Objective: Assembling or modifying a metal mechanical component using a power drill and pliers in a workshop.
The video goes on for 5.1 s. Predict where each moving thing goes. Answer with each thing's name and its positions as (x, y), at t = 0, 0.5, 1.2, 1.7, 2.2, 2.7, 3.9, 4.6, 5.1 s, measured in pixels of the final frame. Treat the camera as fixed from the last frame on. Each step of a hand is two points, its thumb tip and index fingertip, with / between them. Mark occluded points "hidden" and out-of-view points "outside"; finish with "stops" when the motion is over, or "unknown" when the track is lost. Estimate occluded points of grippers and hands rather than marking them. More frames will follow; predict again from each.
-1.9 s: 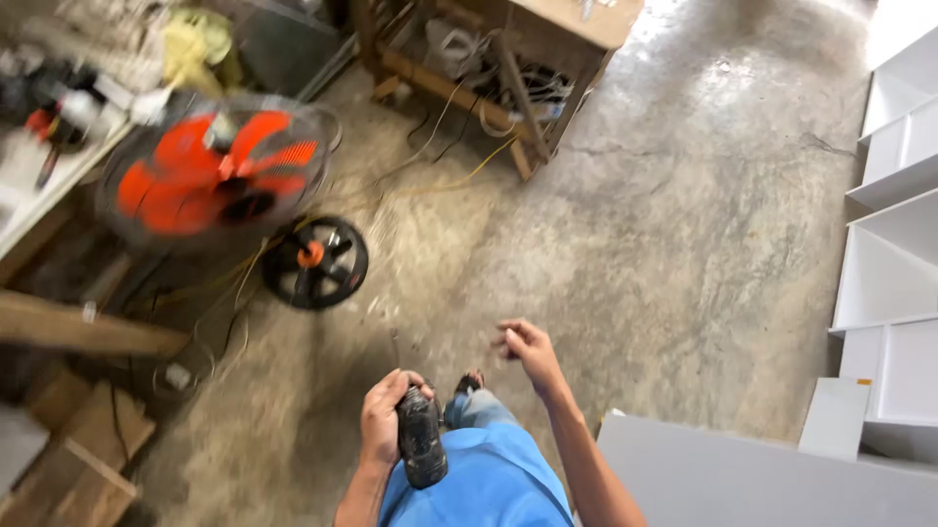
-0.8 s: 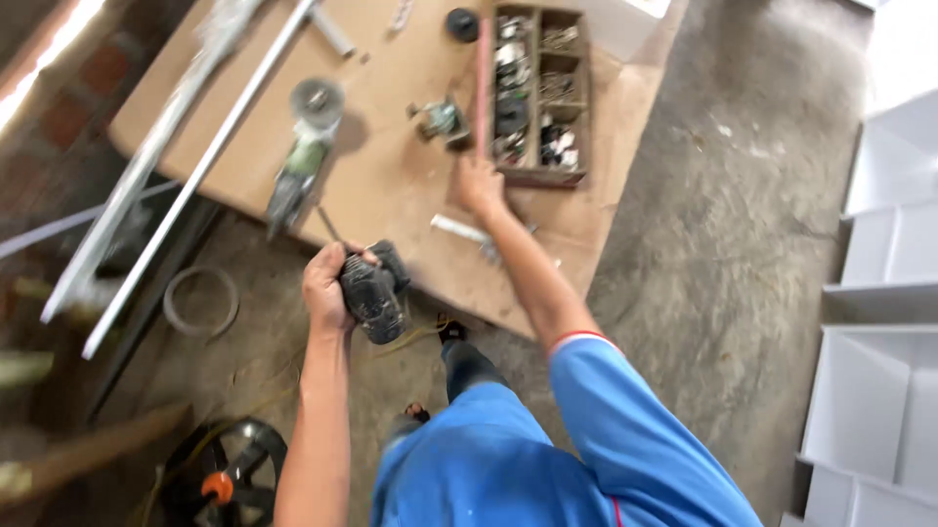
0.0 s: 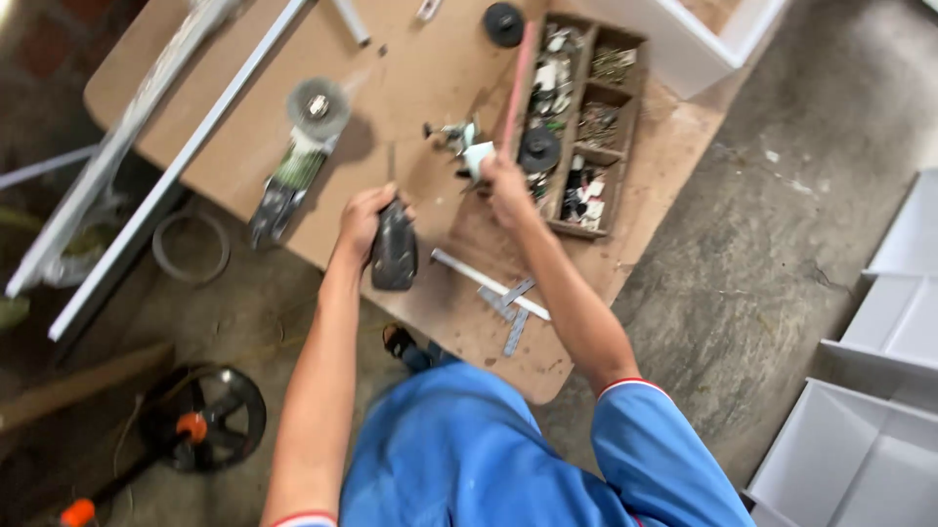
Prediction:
metal screw clamp with black knob: (478, 161) (401, 157) (412, 180) (427, 188) (452, 171) (439, 193) (413, 175) (479, 114) (439, 220)
greenish metal screw clamp with black knob: (459, 138) (442, 137) (453, 161) (450, 137) (460, 143) (454, 149) (440, 140) (445, 156) (445, 156)
left hand: (389, 185)/(402, 199) (404, 196)/(415, 216) (413, 205)/(419, 213) (409, 202)/(416, 221) stops
right hand: (485, 160)/(480, 157) (424, 186)/(418, 167) (437, 188)/(418, 183) (455, 177)/(438, 168) (469, 164)/(469, 145) (440, 169)/(444, 167) (438, 170)/(443, 157) (483, 125)/(478, 128) (433, 165)/(420, 178)

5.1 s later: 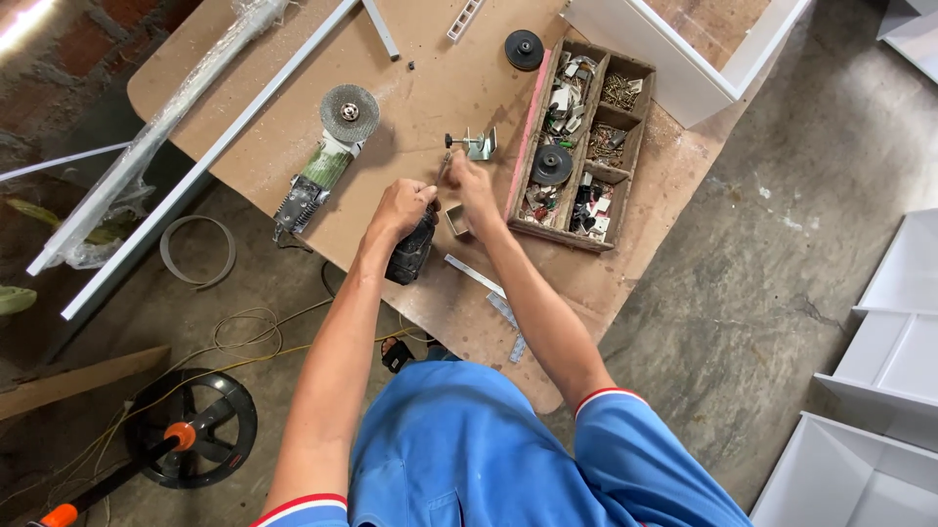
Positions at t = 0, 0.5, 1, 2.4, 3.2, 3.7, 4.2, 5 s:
black cordless drill: (412, 246) (419, 245) (415, 243) (453, 266) (429, 297) (394, 424) outside outside
left hand: (433, 188)/(436, 207) (439, 186)/(440, 192) (432, 184)/(438, 191) (439, 193)/(445, 195) (429, 236)/(438, 249) (324, 450)/(339, 432) outside outside
right hand: (458, 155)/(444, 168) (445, 154)/(436, 165) (462, 172)/(429, 172) (444, 217)/(429, 227) (446, 266)/(427, 254) (366, 387)/(378, 399) outside outside

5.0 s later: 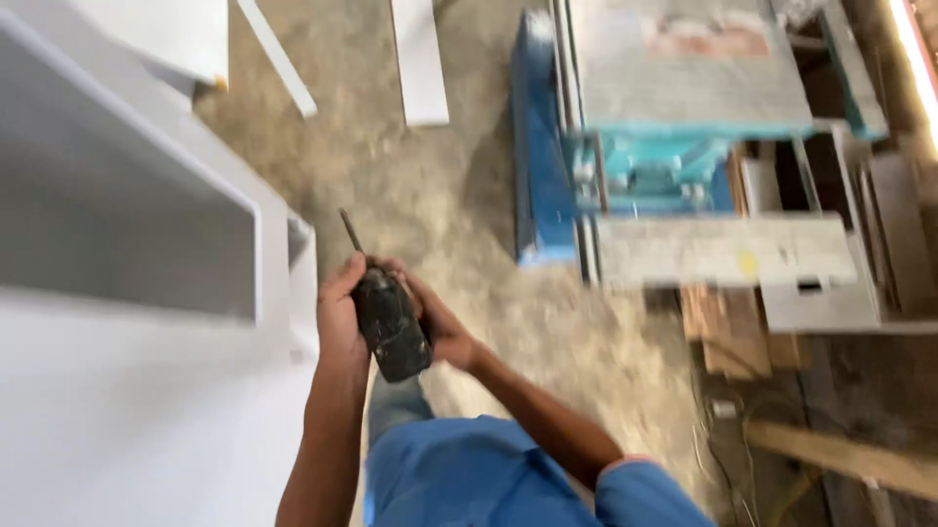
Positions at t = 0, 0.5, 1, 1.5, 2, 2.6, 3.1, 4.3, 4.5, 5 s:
black cordless drill: (390, 322) (357, 43) outside outside outside (478, 76) (548, 27) outside outside (610, 2)
orange and blue pliers: hidden hidden hidden hidden outside (868, 50) (882, 77) outside outside outside
left hand: (349, 270)/(367, 272) outside outside outside outside (481, 27)/(478, 44) outside/(541, 15) outside outside outside
right hand: (407, 361)/(399, 262) (390, 20)/(370, 20) (482, 5)/outside (619, 94)/(677, 81) (766, 116)/(793, 124) (789, 105)/(812, 110) (840, 117)/(839, 119) (657, 50)/(648, 24) (654, 55)/(652, 32) (639, 59)/(645, 36)

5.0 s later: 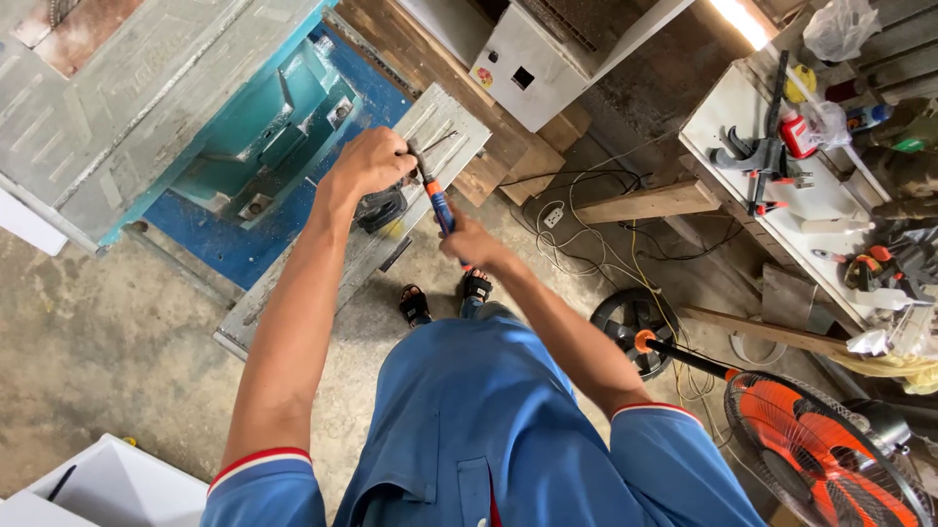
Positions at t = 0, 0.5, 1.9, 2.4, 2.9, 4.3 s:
black cordless drill: (381, 203) (378, 206) (356, 195) (352, 198) (350, 196) (334, 185)
right hand: (447, 249)/(443, 196) (462, 241)/(442, 197) (452, 242)/(438, 199) (451, 236)/(441, 205) (450, 234)/(441, 206) (448, 250)/(439, 224)

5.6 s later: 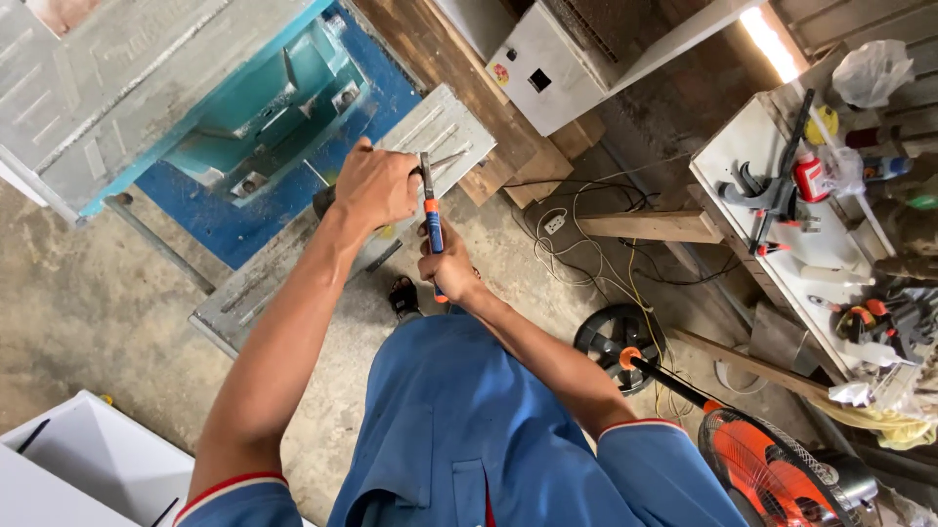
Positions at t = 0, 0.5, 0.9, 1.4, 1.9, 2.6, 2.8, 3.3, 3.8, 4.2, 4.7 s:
black cordless drill: (349, 201) (345, 197) (346, 199) (345, 190) (350, 187) (338, 192) (342, 197) (338, 195) (319, 172) (313, 174) (336, 197)
orange and blue pliers: (432, 220) (421, 218) (431, 219) (416, 224) (446, 207) (420, 214) (419, 211) (475, 200) (516, 196) (489, 211) (463, 210)
left hand: (409, 182)/(400, 187) (412, 186)/(403, 187) (411, 183)/(404, 186) (414, 188)/(404, 184) (412, 185)/(407, 156) (413, 189)/(404, 168) (410, 187)/(406, 167) (410, 189)/(402, 159) (393, 186)/(395, 170) (399, 189)/(398, 175) (400, 203)/(402, 176)
right hand: (422, 265)/(422, 233) (403, 266)/(408, 229) (425, 271)/(416, 224) (395, 260)/(405, 228) (449, 257)/(437, 200) (400, 259)/(403, 224) (402, 255)/(408, 219) (490, 245)/(468, 196) (542, 236)/(509, 192) (505, 257)/(479, 209) (449, 254)/(465, 192)

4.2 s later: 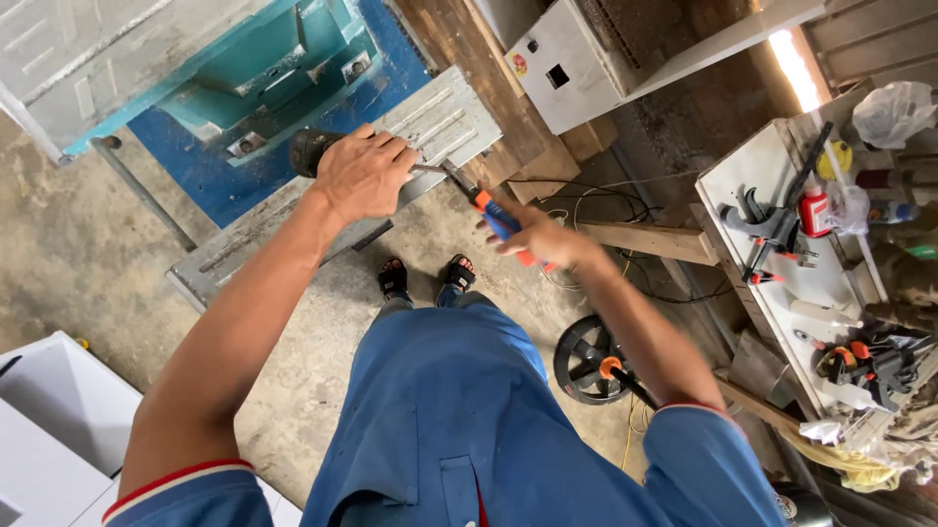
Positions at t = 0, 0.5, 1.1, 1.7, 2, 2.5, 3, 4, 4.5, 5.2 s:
black cordless drill: (319, 154) (340, 180) (348, 181) (394, 295) (337, 240) (412, 262) (407, 260) (473, 282) outside outside
orange and blue pliers: (491, 209) (465, 206) (466, 215) (468, 270) (476, 257) (467, 254) (440, 273) (518, 327) (523, 526) outside
left hand: (404, 178)/(404, 164) (403, 192)/(408, 166) (411, 188)/(415, 164) (412, 242)/(399, 230) (419, 229)/(413, 215) (425, 236)/(409, 224) (413, 240)/(398, 231) (457, 304)/(447, 290) outside outside
right hand: (502, 256)/(481, 207) (447, 248)/(468, 189) (453, 255)/(447, 233) (455, 310)/(464, 278) (459, 308)/(460, 275) (457, 307)/(456, 269) (453, 322)/(449, 280) (491, 331)/(499, 324) (526, 517)/(524, 509) outside

